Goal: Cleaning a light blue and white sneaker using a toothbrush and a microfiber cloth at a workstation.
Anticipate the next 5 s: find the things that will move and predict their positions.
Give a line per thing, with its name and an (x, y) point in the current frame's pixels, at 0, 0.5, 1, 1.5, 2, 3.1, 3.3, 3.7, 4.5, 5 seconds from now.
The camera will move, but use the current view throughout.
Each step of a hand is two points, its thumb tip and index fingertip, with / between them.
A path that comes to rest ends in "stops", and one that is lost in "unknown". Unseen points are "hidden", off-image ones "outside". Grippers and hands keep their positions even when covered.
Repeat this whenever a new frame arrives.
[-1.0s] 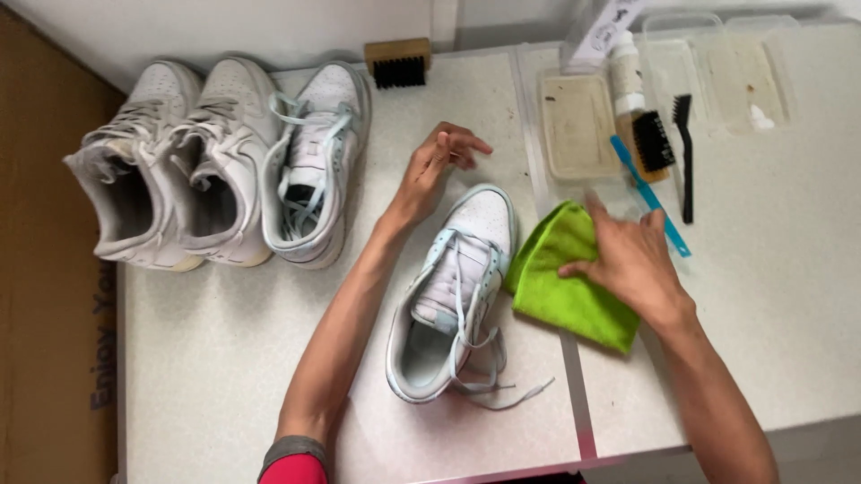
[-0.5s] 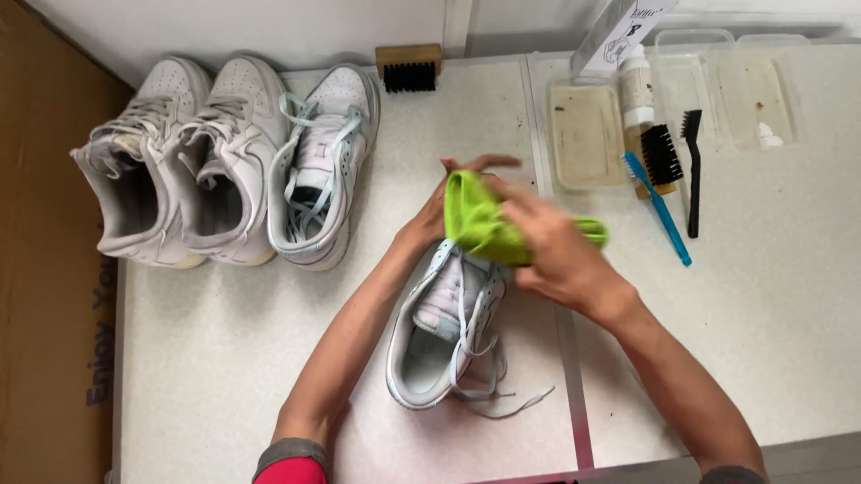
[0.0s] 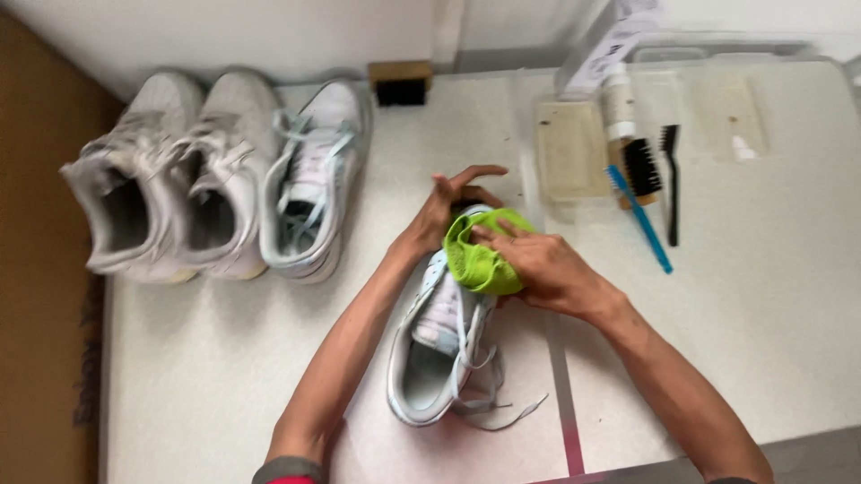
light blue and white sneaker: (448, 315) (436, 309) (431, 331) (426, 333) (437, 308) (459, 270) (457, 269) (463, 273) (471, 283) (477, 285)
green microfiber cloth: (487, 251) (496, 266) (476, 267) (467, 266) (471, 246) (509, 197) (499, 205) (513, 211) (522, 219) (486, 197)
left hand: (428, 173)/(507, 170) (444, 165)/(512, 219) (475, 181)/(490, 236) (448, 162)/(495, 210) (432, 149)/(494, 169) (435, 150)/(501, 188) (432, 154)/(500, 188) (426, 156)/(505, 184) (426, 167)/(492, 188) (456, 157)/(496, 149)
right hand: (493, 307)/(483, 241) (505, 285)/(504, 269) (482, 325)/(460, 268) (463, 322)/(465, 248) (447, 262)/(457, 230) (491, 206)/(492, 180) (491, 210)/(481, 183) (503, 218)/(490, 217) (519, 246)/(541, 258) (481, 214)/(462, 183)

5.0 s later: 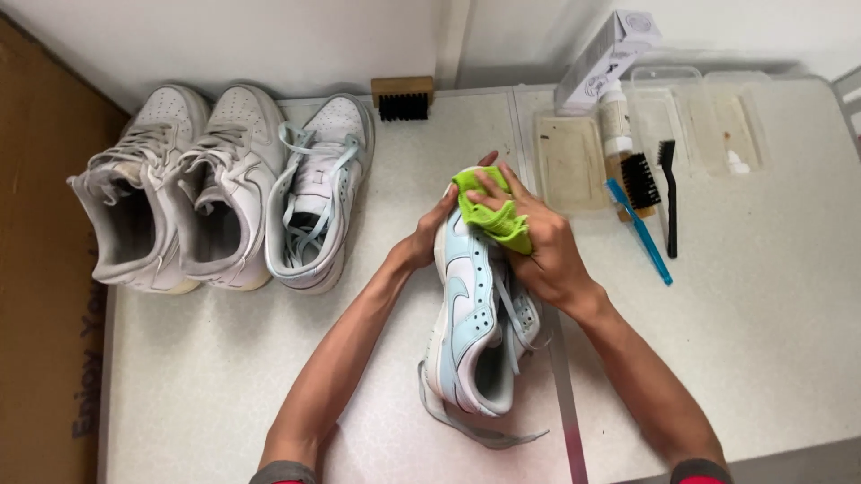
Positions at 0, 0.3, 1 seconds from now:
light blue and white sneaker: (479, 296) (476, 297) (460, 279)
green microfiber cloth: (491, 210) (490, 229) (579, 284)
right hand: (485, 226)/(467, 195) (474, 244)/(457, 234) (562, 293)/(576, 295)

